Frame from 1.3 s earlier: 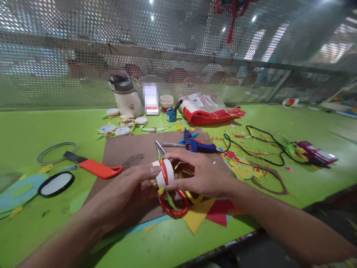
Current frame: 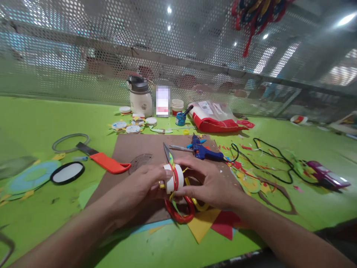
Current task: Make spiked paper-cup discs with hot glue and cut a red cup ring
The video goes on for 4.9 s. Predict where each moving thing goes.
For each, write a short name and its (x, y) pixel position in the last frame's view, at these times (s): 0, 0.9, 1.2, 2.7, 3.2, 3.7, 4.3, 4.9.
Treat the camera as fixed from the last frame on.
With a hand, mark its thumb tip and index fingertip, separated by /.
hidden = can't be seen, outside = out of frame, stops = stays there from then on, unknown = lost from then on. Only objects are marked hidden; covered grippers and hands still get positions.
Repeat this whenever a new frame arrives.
left hand: (177, 176)/(183, 183) (178, 181)/(181, 188) (181, 181)/(187, 180) (179, 176)/(189, 159) (178, 177)/(191, 160) (178, 178)/(190, 159) (176, 175)/(189, 163) (176, 174)/(187, 174)
right hand: (175, 197)/(170, 168) (175, 200)/(171, 165) (175, 201)/(171, 166) (175, 191)/(173, 160) stops

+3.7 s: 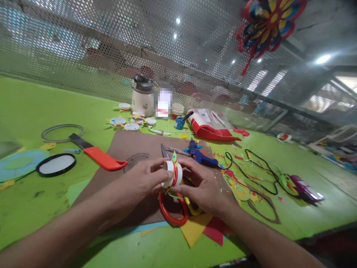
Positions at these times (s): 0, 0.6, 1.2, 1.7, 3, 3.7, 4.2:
left hand: (179, 178)/(190, 162) (176, 175)/(189, 165) (177, 175)/(187, 176) (174, 175)/(186, 173) (184, 176)/(188, 175) (181, 173)/(187, 161) (183, 173)/(184, 161)
right hand: (171, 195)/(171, 162) (170, 194)/(172, 162) (169, 194)/(172, 163) (169, 196)/(172, 164) (170, 193)/(171, 163) (170, 192)/(170, 162) (175, 179)/(170, 164)

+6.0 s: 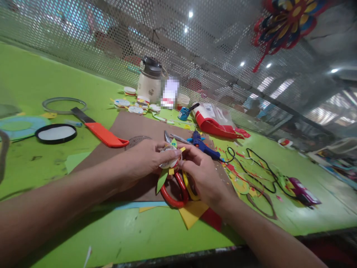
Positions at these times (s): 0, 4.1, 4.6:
left hand: (187, 157)/(186, 155) (182, 160)/(175, 159) (183, 156)/(174, 164)
right hand: (175, 163)/(175, 148) (170, 174)/(173, 150) (171, 173)/(175, 154)

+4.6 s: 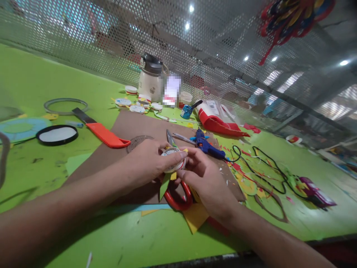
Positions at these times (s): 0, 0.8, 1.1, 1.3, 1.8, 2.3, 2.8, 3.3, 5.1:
white paper-cup disc with red stripe and yellow and green spikes: (173, 160) (169, 158) (168, 158) (168, 156) (172, 157) (179, 150) (170, 141) (174, 143) (180, 148)
left hand: (186, 157)/(177, 164) (186, 161)/(178, 158) (185, 158)/(176, 155) (186, 158)/(175, 157) (179, 153)/(181, 164) (178, 154)/(181, 148) (171, 143)/(174, 139) (175, 146)/(176, 142) (181, 136)/(197, 135)
right hand: (174, 175)/(177, 154) (173, 170)/(178, 146) (175, 165)/(178, 146) (176, 163)/(178, 143) (181, 158)/(180, 144) (188, 150)/(185, 139) (171, 165)/(182, 138) (179, 162)/(183, 139) (183, 165)/(185, 131)

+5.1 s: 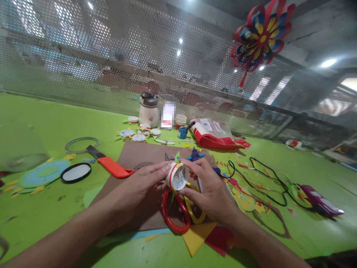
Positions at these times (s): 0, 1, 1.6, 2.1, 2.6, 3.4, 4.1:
white paper-cup disc with red stripe and yellow and green spikes: (176, 176) (179, 177) (180, 184) (182, 182) stops
left hand: (175, 168)/(188, 164) (175, 174)/(180, 162) (175, 179)/(185, 160) (178, 179)/(187, 159) (179, 178)/(187, 161) (181, 179)/(187, 162) (182, 180)/(189, 165)
right hand: (181, 189)/(179, 160) (186, 187)/(182, 165) (187, 191)/(184, 171) (189, 191)/(186, 169) (189, 190)/(186, 169) (190, 189)/(186, 168) (188, 192)/(187, 168)

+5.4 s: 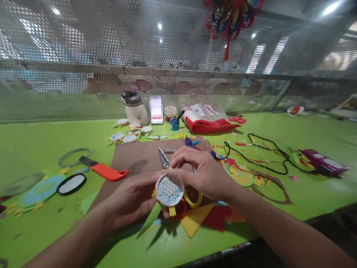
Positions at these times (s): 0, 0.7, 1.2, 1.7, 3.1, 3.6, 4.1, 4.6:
white paper-cup disc with red stripe and yellow and green spikes: (170, 189) (172, 197) (170, 192) (170, 188) (161, 163) (160, 163) stops
left hand: (171, 178)/(173, 181) (173, 183)/(171, 185) (170, 180)/(177, 181) (168, 177)/(170, 175) (153, 159)/(163, 157) (155, 160)/(163, 154) (156, 162)/(161, 155) (152, 160)/(158, 155)
right hand: (168, 172)/(171, 174) (168, 180)/(167, 170) (174, 172)/(170, 161) (179, 158)/(177, 150) (170, 181)/(163, 177) (161, 188)/(155, 163) (159, 193)/(153, 167) (173, 173)/(166, 156)

